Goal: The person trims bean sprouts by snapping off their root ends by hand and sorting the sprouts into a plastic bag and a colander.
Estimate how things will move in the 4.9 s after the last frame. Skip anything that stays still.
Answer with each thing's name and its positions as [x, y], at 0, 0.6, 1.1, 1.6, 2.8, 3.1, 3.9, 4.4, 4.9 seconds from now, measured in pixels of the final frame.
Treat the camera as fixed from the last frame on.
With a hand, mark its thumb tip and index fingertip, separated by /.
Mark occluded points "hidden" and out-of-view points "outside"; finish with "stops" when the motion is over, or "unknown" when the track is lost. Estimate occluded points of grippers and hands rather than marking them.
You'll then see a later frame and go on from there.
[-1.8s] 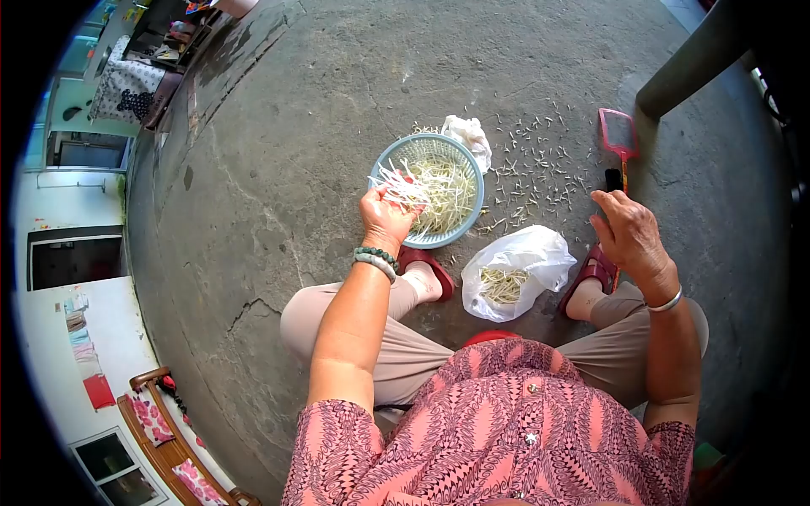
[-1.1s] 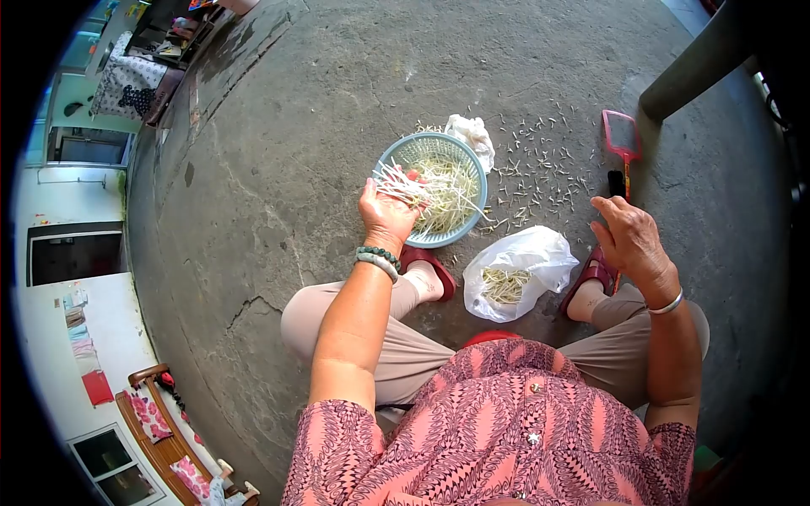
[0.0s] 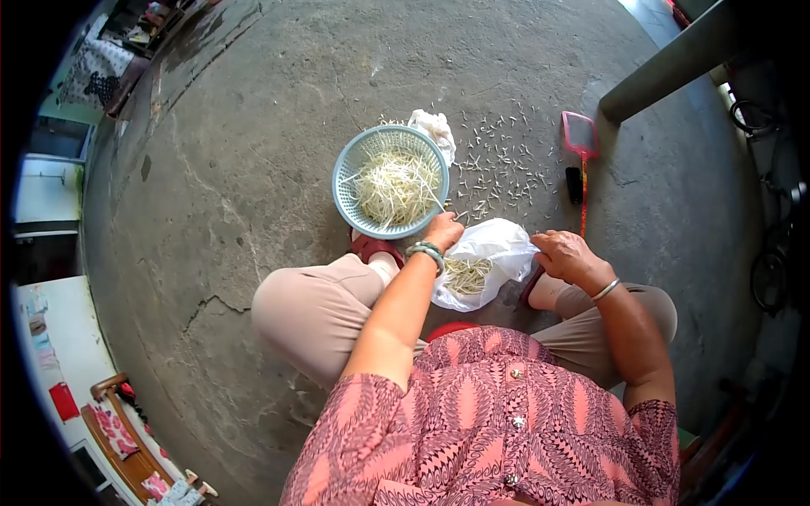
white plastic bag of sprouts: [481, 263] [467, 269] [479, 268] [506, 262] [485, 257] stops
red plastic stool: [451, 330] hidden hidden hidden [433, 344] [434, 337] [432, 327] stops
left hand: [456, 227]/[453, 214] [406, 205]/[390, 196] [462, 266]/[450, 254] [465, 248]/[463, 249] [411, 303]/[396, 304] [425, 325]/[411, 327] [434, 231]/[439, 232] [448, 272]/[433, 243] [446, 244]/[444, 246]
right hand: [539, 257]/[534, 243] [502, 257]/[501, 232] [524, 235]/[522, 231] [683, 229]/[678, 224] [503, 309]/[502, 314] [507, 305]/[507, 308] [647, 361]/[646, 354] [552, 287]/[550, 272] [507, 299]/[507, 292]

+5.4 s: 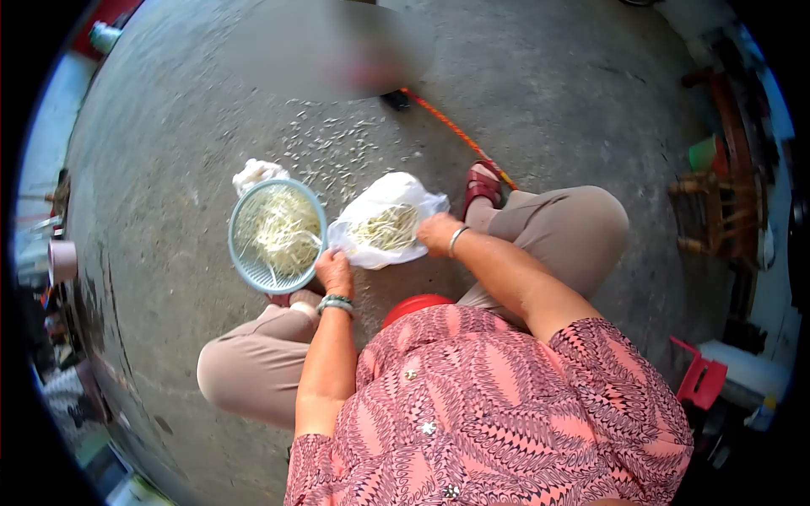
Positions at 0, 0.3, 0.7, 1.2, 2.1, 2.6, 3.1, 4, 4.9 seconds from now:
left hand: [337, 252]/[341, 252] [356, 246]/[335, 225] [402, 279]/[409, 271] [406, 240]/[403, 220] [401, 240]/[386, 222] [380, 231]/[377, 227] [391, 239]/[370, 207] [392, 226]/[389, 230] [390, 235]/[386, 229]
right hand: [436, 247]/[433, 241] [426, 265]/[420, 259] [432, 211]/[428, 201] [400, 216]/[399, 209] [389, 173]/[388, 174] [388, 172]/[386, 173] [388, 171]/[386, 173] [394, 175]/[392, 174] [392, 177]/[392, 171]

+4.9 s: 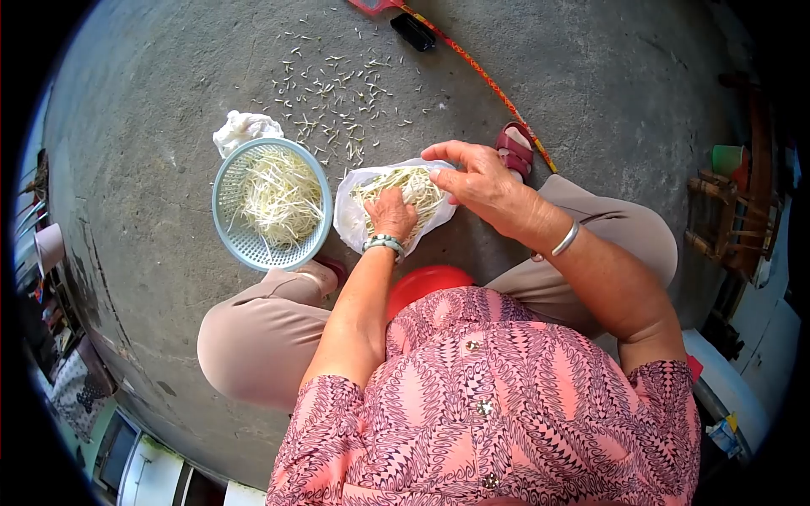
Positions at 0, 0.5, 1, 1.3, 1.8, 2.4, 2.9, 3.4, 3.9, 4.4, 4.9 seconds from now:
white plastic bag of sprouts: [395, 201] [395, 201] [395, 201] [395, 201] [395, 201] [395, 201] [395, 201] [395, 201] [395, 201] [400, 217] [401, 212]
bunch of bean sprouts: hidden [393, 198] [408, 228] [410, 243] [444, 282] [425, 248] [363, 237] [407, 253] [223, 273] [205, 278] [184, 303]
left hand: [406, 207]/[400, 198] [410, 203]/[405, 212] [425, 227]/[423, 246] [425, 242]/[425, 249] [465, 291]/[467, 293] [445, 259]/[442, 278] [373, 227]/[392, 227] [423, 261]/[438, 262] [225, 266]/[250, 256] [203, 272]/[226, 261] [178, 295]/[198, 285]
right hand: [431, 173]/[427, 157] [438, 170]/[434, 156] [470, 173]/[462, 168] [468, 176]/[458, 164] [458, 214]/[435, 210] [453, 239]/[459, 235] [480, 197]/[488, 198] [441, 244]/[445, 234] [450, 188]/[432, 166] [471, 247]/[463, 236] [419, 172]/[429, 168]

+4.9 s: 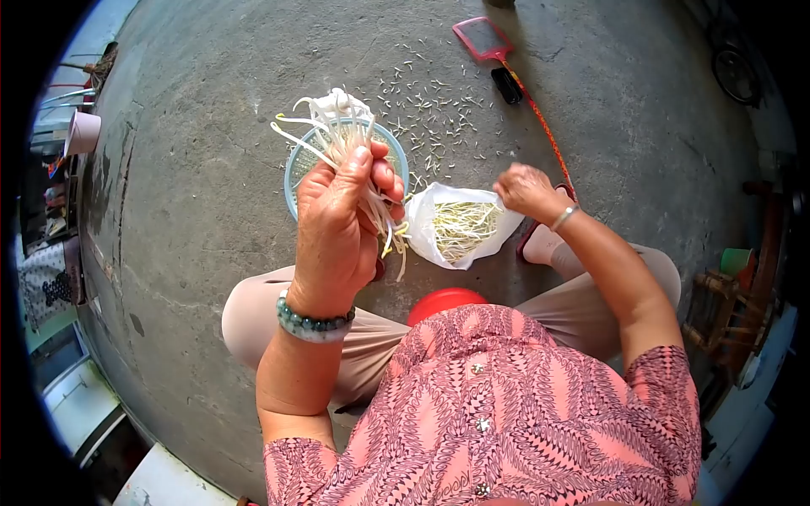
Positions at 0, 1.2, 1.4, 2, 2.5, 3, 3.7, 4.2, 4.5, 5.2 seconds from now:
white plastic bag of sprouts: [462, 225] [476, 236] stops
bunch of bean sprouts: [353, 159] [309, 159] [314, 155] [334, 163] [412, 169] [423, 172] [485, 168] [480, 181] [502, 193] [505, 196]
left hand: [358, 147]/[380, 151] [308, 153]/[325, 149] [313, 150]/[330, 146] [332, 149]/[353, 144] [408, 147]/[426, 143] [421, 154]/[436, 151] [494, 163]/[511, 154] [492, 177]/[504, 174] [516, 206]/[529, 208] [520, 212]/[529, 218]
right hand: [498, 189]/[505, 191] [425, 185]/[423, 178] [420, 189]/[418, 183] [390, 172]/[388, 165] [502, 172]/[494, 174] [503, 218]/[494, 242] [523, 216]/[520, 232] [546, 201]/[541, 208] [546, 192]/[536, 188] [545, 187]/[547, 185]

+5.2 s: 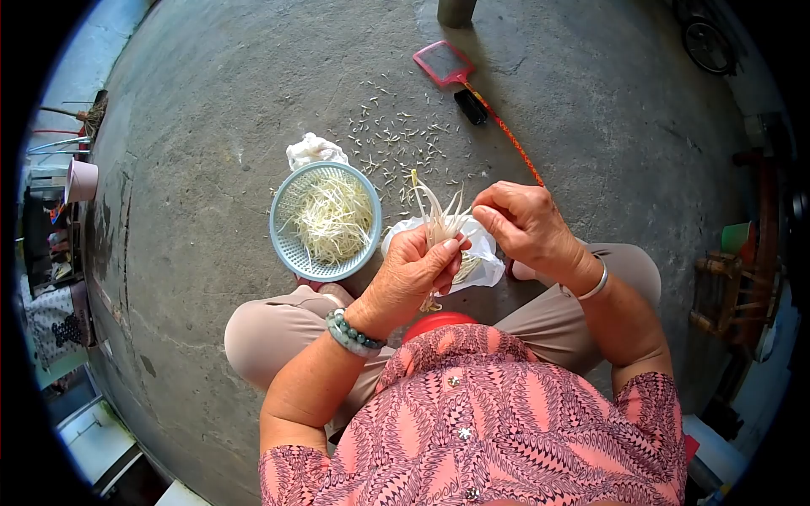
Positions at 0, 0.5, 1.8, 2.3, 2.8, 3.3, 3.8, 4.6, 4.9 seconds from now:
left hand: [455, 241]/[468, 245] [460, 242]/[467, 253] [458, 248]/[466, 256] [455, 245]/[461, 259] [459, 248]/[463, 263] [458, 243]/[464, 256] [455, 242]/[464, 249] [459, 245]/[465, 255] [460, 250]/[464, 261]
right hand: [480, 213]/[485, 209] [475, 225]/[474, 221] [473, 207]/[469, 209] [483, 192]/[479, 185] [478, 210]/[478, 209] [468, 233]/[463, 220] [476, 222]/[481, 217] [461, 237]/[464, 226] [458, 241]/[458, 232]

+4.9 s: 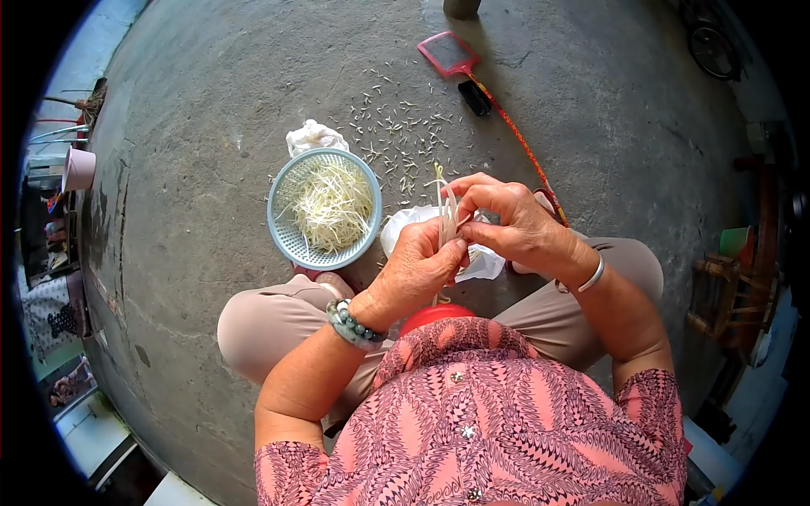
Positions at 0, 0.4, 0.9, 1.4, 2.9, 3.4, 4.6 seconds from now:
right hand: [464, 228]/[464, 219] [474, 218]/[469, 221] [481, 194]/[479, 184] [472, 219]/[474, 213] [463, 231]/[467, 223] [472, 210]/[482, 203] [472, 233]/[475, 219]

